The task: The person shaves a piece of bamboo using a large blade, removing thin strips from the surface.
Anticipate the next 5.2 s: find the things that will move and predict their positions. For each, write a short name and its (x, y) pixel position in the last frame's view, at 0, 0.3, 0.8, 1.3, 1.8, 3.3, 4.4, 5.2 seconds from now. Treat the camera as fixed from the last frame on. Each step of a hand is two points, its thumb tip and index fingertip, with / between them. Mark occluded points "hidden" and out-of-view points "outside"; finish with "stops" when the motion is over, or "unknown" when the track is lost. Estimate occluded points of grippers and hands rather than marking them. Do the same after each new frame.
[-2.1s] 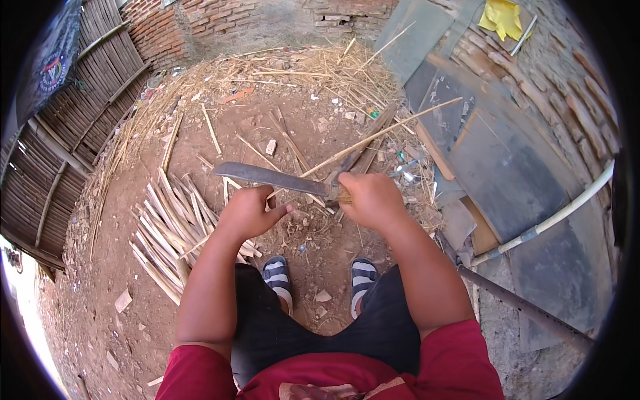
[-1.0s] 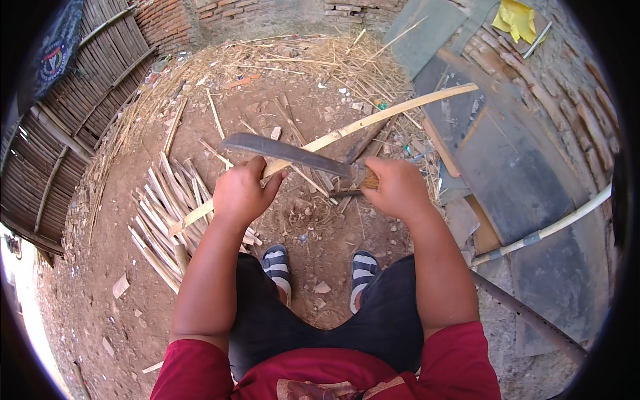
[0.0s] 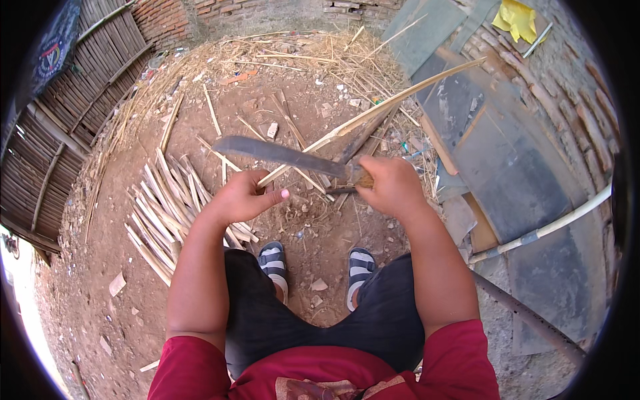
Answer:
machete with wooden handle: (296, 158) (331, 115) (336, 113) (327, 120) (299, 153) (424, 95) (339, 114) (305, 146)
long pale bamboo strip: (325, 140) (318, 135) (318, 133) (317, 137) (322, 137) (333, 151) (319, 132) (327, 143)
left hand: (286, 194)/(270, 196) (280, 195)/(265, 197) (278, 192)/(263, 196) (282, 193)/(266, 196) (286, 200)/(271, 202) (269, 179)/(268, 165) (262, 175)/(256, 176) (275, 183)/(260, 191)
right hand: (361, 184)/(366, 170) (379, 166)/(385, 147) (381, 163)/(390, 148) (376, 165)/(386, 154) (359, 180)/(366, 165) (399, 137)/(397, 138) (374, 164)/(383, 142) (367, 176)/(369, 152)

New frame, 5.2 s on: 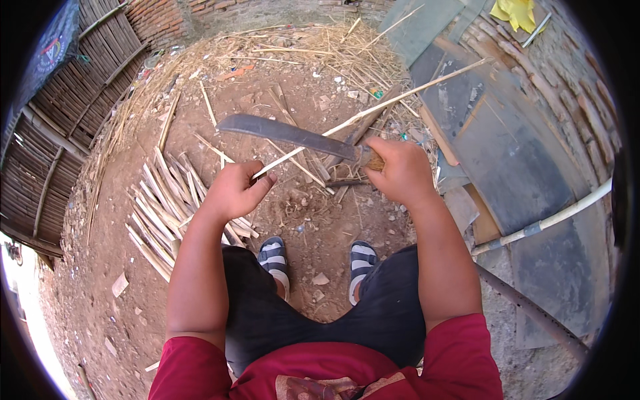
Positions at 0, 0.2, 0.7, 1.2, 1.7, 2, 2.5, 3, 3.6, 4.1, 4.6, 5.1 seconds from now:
machete with wooden handle: (303, 138) (357, 93) (359, 95) (355, 95) (331, 104) (315, 124) (330, 110) (342, 107) (318, 117) (321, 116) (338, 107) (337, 102)
long pale bamboo strip: (325, 135) (320, 123) (314, 126) (317, 119) (317, 116) (322, 124) (320, 117) (317, 117) (324, 107) (323, 110) (321, 114) (325, 112)
left hand: (272, 177)/(258, 185) (271, 167)/(254, 182) (271, 161)/(247, 172) (267, 159)/(242, 168) (267, 159)/(239, 165) (273, 164)/(245, 166) (254, 158)/(241, 155) (249, 160)/(236, 155) (244, 157)/(229, 153) (245, 159)/(232, 158) (246, 160)/(232, 158) (252, 157)/(238, 155)
right hand: (367, 168)/(369, 143) (393, 146)/(400, 128) (390, 148)/(399, 133) (387, 152)/(395, 133) (378, 155)/(386, 140) (370, 166)/(376, 149) (382, 160)/(388, 144) (389, 158)/(397, 144) (380, 156)/(386, 141) (377, 160)/(383, 143) (390, 153)/(397, 137) (386, 153)/(394, 137)

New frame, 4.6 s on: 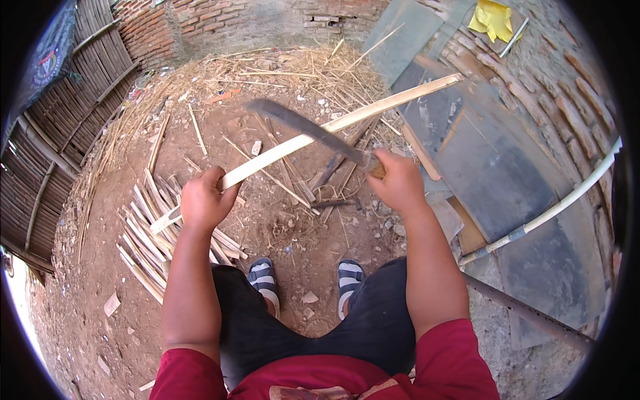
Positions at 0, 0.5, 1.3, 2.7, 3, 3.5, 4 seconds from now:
machete with wooden handle: (318, 133) (316, 128) (314, 130) (347, 115) (289, 166) (296, 152) (318, 134)
right hand: (368, 174)/(374, 158) (364, 174)/(372, 158) (367, 172)/(373, 156) (380, 166)/(387, 152) (351, 188)/(353, 171) (355, 183)/(358, 168) (364, 176)/(370, 162)

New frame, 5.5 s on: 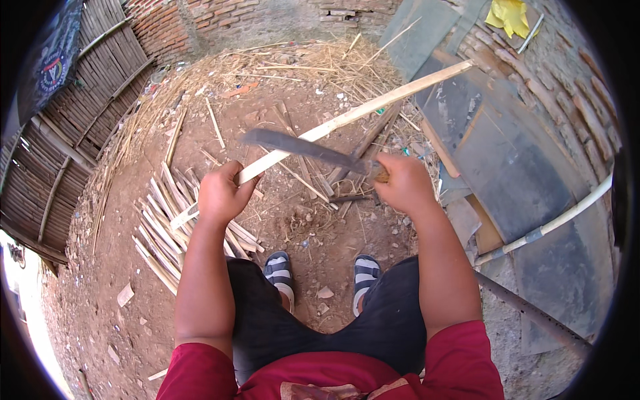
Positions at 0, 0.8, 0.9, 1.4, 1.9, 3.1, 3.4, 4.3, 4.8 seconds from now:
machete with wooden handle: (317, 151) (358, 116) (323, 142) (347, 125) (367, 115) (343, 127) (355, 118) (318, 157) (342, 134)
long pale bamboo strip: (316, 133) (312, 134) (315, 138) (310, 135) (311, 136) (313, 135) (313, 140) (316, 148) (309, 140)
right hand: (373, 179)/(379, 163) (391, 166)/(399, 154) (375, 178)/(381, 163) (386, 167)/(394, 154) (394, 163)/(405, 149) (379, 170)/(391, 157) (387, 164)/(397, 157) (372, 183)/(376, 167) (383, 174)/(389, 159)

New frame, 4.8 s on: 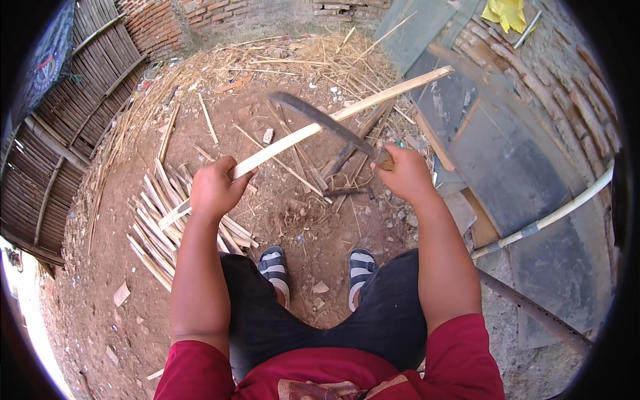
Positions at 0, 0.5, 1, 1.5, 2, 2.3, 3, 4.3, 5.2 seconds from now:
machete with wooden handle: (334, 127) (356, 113) (370, 106) (361, 108) (313, 141) (363, 112) (332, 128) (309, 148) (367, 109)
right hand: (376, 167)/(383, 152) (384, 162)/(394, 148) (390, 159)/(400, 144) (386, 159)/(395, 149) (368, 172)/(373, 158) (389, 159)/(399, 146) (373, 170)/(379, 152) (362, 173)/(369, 158) (388, 160)/(398, 146)

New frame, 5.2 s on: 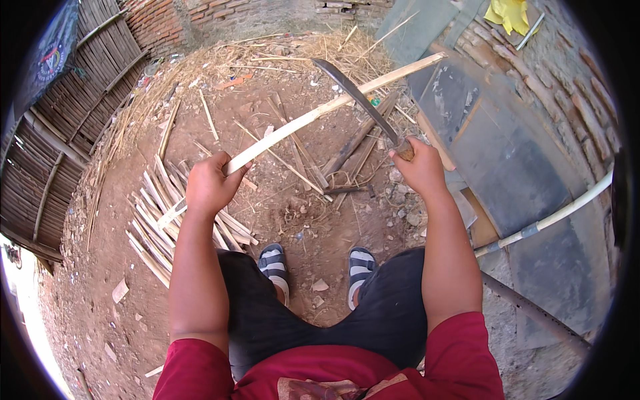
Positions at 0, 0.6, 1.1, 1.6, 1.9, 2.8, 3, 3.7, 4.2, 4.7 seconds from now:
machete with wooden handle: (368, 107) (374, 104) (326, 125) (306, 152) (378, 101) (313, 141) (332, 125) (364, 106) (327, 125) (299, 155)
right hand: (388, 158)/(398, 145) (391, 156)/(401, 144) (375, 165)/(382, 151) (362, 172)/(367, 155) (393, 153)/(403, 144) (367, 169)/(372, 154) (375, 162)/(382, 148) (389, 156)/(399, 140) (375, 161)/(381, 147) (360, 175)/(362, 158)

